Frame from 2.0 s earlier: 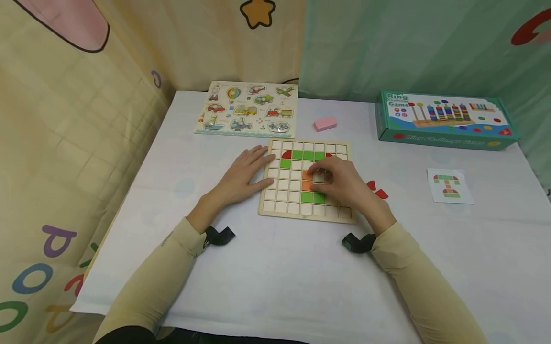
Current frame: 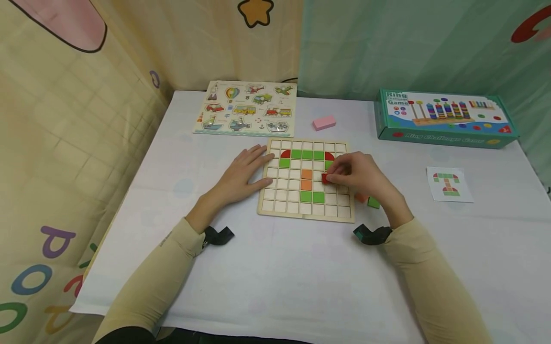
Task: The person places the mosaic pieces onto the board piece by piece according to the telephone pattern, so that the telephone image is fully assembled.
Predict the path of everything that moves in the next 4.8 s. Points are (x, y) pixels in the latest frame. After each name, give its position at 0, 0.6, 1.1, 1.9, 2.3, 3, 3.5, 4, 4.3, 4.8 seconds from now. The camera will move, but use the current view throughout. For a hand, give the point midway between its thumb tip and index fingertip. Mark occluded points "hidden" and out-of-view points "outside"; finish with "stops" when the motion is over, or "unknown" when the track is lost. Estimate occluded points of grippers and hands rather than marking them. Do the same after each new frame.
red quarter-circle tile: (325, 178) (318, 186) stops
red quarter-circle tile: (380, 193) (380, 193) (380, 193) (379, 193) (367, 182) (356, 174) (331, 168) (298, 181) (295, 185) (295, 185)
right hand: (327, 178) (316, 178) (317, 173) (381, 189) (370, 181) (357, 172) (326, 168) (295, 178) (293, 183) (305, 177)

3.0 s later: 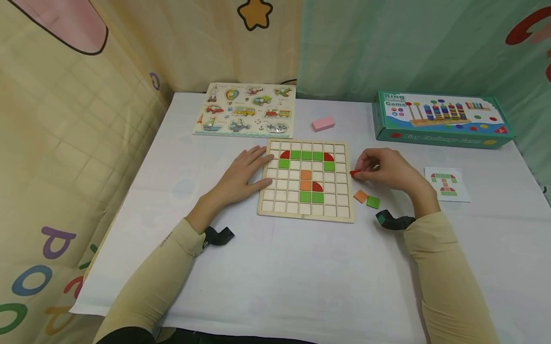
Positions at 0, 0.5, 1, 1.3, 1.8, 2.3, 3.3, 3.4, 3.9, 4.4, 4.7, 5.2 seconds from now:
red quarter-circle tile: (355, 174) (330, 168) (298, 181) (295, 185) stops
orange square tile: (360, 196) (360, 196) (360, 196) (360, 196) (360, 196) (360, 196) (359, 190) (358, 190) (357, 183) (346, 158) (324, 162) (313, 165)
right hand: (356, 172) (325, 168) (295, 179) (292, 184) (304, 178) (350, 178) (356, 191) (356, 189) (356, 183) (344, 157) (324, 157) (312, 161)

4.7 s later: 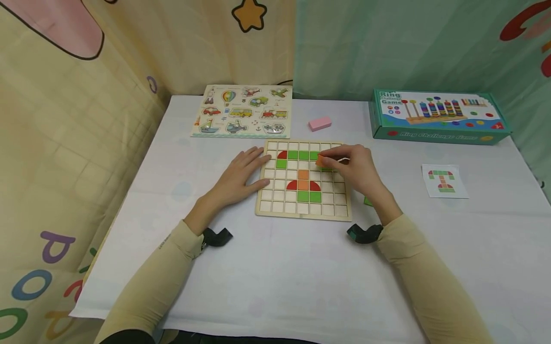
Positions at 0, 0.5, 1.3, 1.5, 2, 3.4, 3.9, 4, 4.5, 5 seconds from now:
orange square tile: (320, 161) (310, 164) (303, 164) stops
green square tile: (368, 202) (368, 202) (368, 202) (368, 202) hidden (339, 198) (290, 193) stops
right hand: (321, 157) (309, 161) (302, 170) (300, 172) (322, 173) (337, 196) (285, 192) (284, 192) (282, 197) (295, 180)

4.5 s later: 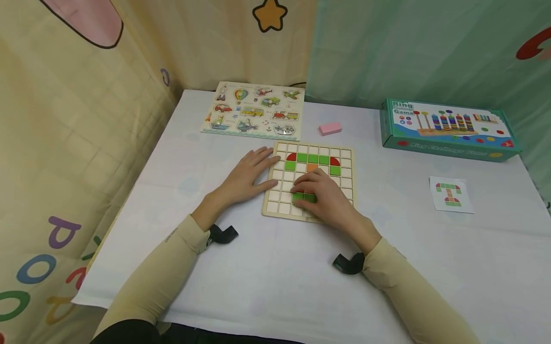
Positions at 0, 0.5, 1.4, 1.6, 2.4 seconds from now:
right hand: (290, 199) (304, 183) (325, 167) (322, 167) (339, 160)

